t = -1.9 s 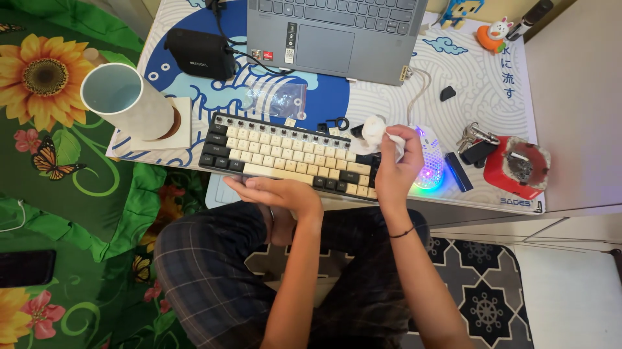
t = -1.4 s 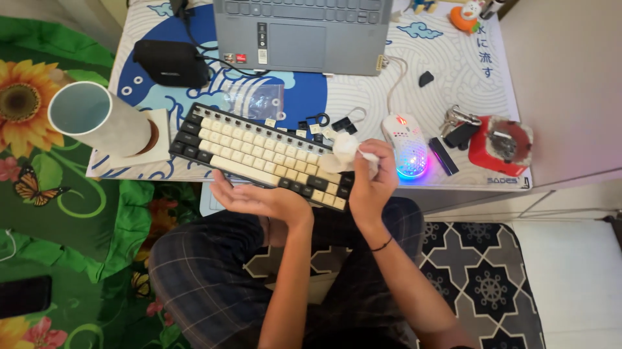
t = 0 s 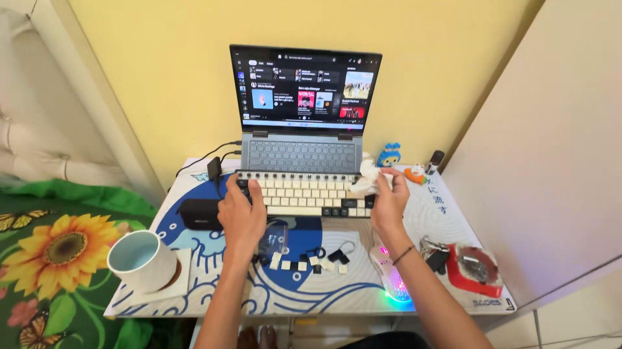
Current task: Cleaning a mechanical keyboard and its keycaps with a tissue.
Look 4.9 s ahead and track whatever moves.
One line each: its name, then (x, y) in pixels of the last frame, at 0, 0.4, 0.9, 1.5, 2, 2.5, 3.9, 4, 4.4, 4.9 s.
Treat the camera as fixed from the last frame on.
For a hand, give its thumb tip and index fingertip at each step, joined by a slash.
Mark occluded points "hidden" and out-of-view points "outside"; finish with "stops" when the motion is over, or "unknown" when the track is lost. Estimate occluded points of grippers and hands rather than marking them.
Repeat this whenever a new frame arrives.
black and cream mechanical keyboard: (305, 195) (304, 167) (305, 178) (298, 189) stops
crumpled white tissue: (367, 177) (358, 159) (357, 174) (347, 201) (329, 259) (322, 269) (350, 275) (347, 276) (343, 265) (342, 270)
black keycap: (255, 259) (255, 259) (255, 259) (255, 259) hidden hidden (348, 268) (346, 269) (340, 256) (343, 263)
left hand: (255, 181)/(235, 174) (255, 146)/(246, 147) (265, 152)/(245, 153) (257, 195)/(251, 189) (264, 256)/(259, 249) (309, 261)/(308, 245) (339, 272)/(342, 255) (337, 276)/(340, 259) (337, 269)/(337, 254) (339, 261)/(340, 247)
right hand: (380, 175)/(383, 171) (370, 154)/(371, 151) (368, 169)/(368, 166) (357, 193)/(357, 189) (330, 249)/(331, 243) (329, 256)/(328, 250) (349, 266)/(351, 257) (348, 267)/(348, 260) (343, 267)/(349, 254) (345, 268)/(352, 256)

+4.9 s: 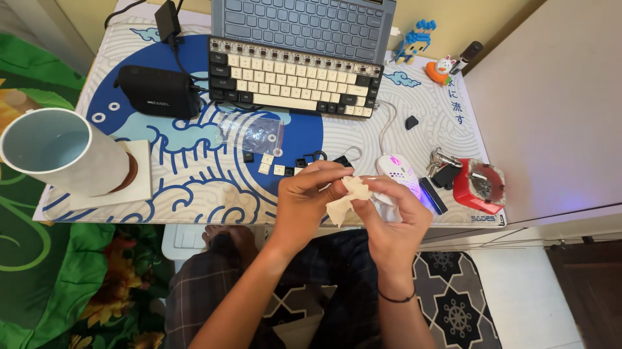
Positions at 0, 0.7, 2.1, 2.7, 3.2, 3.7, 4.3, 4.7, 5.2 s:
crumpled white tissue: (350, 199) (366, 204) (358, 207) (353, 222) (357, 212) (357, 211) (373, 197) (359, 204) (359, 206)
black keycap: (351, 185) (355, 196) (344, 196) (353, 209) (352, 203) (340, 191) (347, 193) (346, 195) (358, 193)
left hand: (348, 188)/(350, 171) (345, 200)/(349, 183) (333, 205)/(336, 185) (345, 217)/(352, 195) (346, 211)/(356, 188) (334, 194)/(342, 177) (340, 199)/(349, 181) (342, 202)/(345, 182) (345, 201)/(351, 184)
right hand: (355, 197)/(365, 183) (375, 199)/(383, 193) (370, 200)/(374, 192) (357, 215)/(363, 202) (357, 207)/(369, 192) (364, 210)/(370, 198) (383, 191)/(392, 184) (369, 202)/(378, 192) (369, 202)/(374, 195)

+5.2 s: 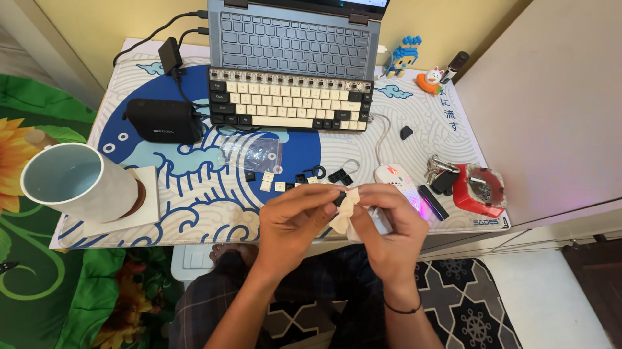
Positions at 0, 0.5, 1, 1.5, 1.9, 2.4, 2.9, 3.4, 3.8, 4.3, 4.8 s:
crumpled white tissue: (346, 212) (363, 207) (356, 204) (342, 215) (360, 213) (365, 206) (358, 206) (347, 210) (351, 223) (365, 225) (362, 229)
black keycap: (339, 199) (343, 206) (342, 206) (342, 211) (342, 216) (220, 191) (220, 189) stops
black keycap: (250, 176) (250, 176) (250, 176) (250, 176) (250, 176) (250, 176) (250, 176) (296, 185) (335, 218) (350, 221) (344, 217)
left hand: (331, 208)/(336, 192) (341, 216)/(320, 207) (341, 220)/(322, 220) (342, 231)/(319, 222) (336, 227)/(318, 202) (221, 192)/(218, 175) (251, 184)/(245, 167) (296, 194)/(290, 181) (342, 230)/(339, 207) (346, 228)/(348, 210) (345, 230)/(351, 213)
right hand: (355, 207)/(360, 200) (377, 201)/(384, 197) (368, 193)/(376, 189) (354, 209)/(361, 205) (365, 208)/(375, 201) (373, 202)/(379, 196) (365, 201)/(372, 194) (353, 209)/(359, 198) (346, 224)/(355, 211) (366, 213)/(363, 204) (358, 221)/(360, 208)

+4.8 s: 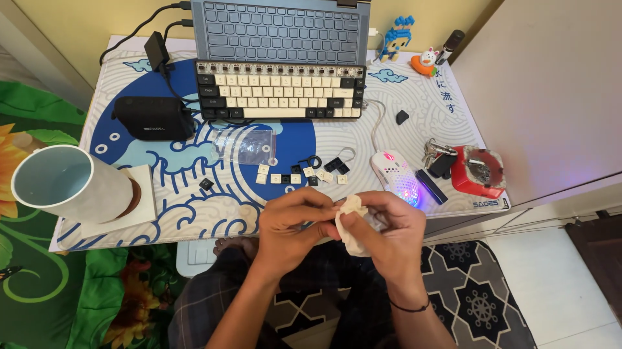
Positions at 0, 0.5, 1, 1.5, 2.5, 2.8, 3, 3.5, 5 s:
crumpled white tissue: (353, 224) (345, 215) (332, 215) (326, 235) (333, 215) (336, 216) (346, 208) (328, 223) (342, 208)
black keycap: (333, 214) (327, 210) (321, 212) (323, 207) (325, 199) (327, 199) (330, 208) (319, 202) (331, 209)
left hand: (336, 226)/(340, 208) (328, 221)/(326, 198) (326, 219)/(325, 202) (320, 214)/(321, 199) (320, 207)/(321, 190) (324, 209)/(324, 195) (324, 213)/(324, 199) (312, 209)/(311, 200) (329, 218)/(328, 204)
right hand: (348, 216)/(350, 203) (355, 214)/(363, 209) (342, 213)/(344, 207) (337, 226)/(336, 227) (341, 214)/(344, 207) (349, 211)/(347, 208) (356, 205)/(355, 198) (334, 217)/(338, 212) (344, 209)/(352, 195)

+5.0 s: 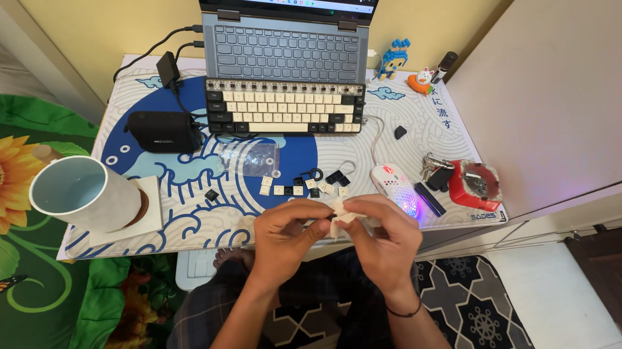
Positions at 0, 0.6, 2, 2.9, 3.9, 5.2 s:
black keycap: (330, 216) (333, 208) (231, 196) stops
cream keycap: (264, 190) (264, 190) (293, 193) (334, 207) (335, 210) hidden
left hand: (328, 226)/(328, 212) (326, 218)/(325, 203) (292, 202)/(288, 182) (326, 211)/(312, 198) (331, 219)/(322, 196) (331, 222)/(327, 207)

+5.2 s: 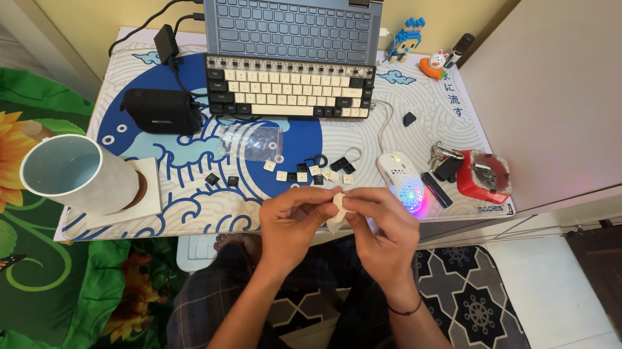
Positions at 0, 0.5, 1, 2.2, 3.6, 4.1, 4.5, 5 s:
crumpled white tissue: (338, 211) (341, 215) (339, 207) (356, 206) (348, 208) stops
cream keycap: hidden hidden hidden (299, 184) (242, 183) stops
left hand: (334, 209)/(331, 193) (332, 211)/(326, 190) (329, 207)/(318, 181) (300, 193)/(286, 178) (251, 193)/(244, 173) (239, 199)/(232, 180) (215, 191)/(211, 172) (247, 205)/(236, 195)
right hand: (344, 208)/(347, 197) (349, 214)/(353, 204) (344, 208)/(350, 197) (359, 199)/(368, 194) (348, 203)/(358, 195) stops

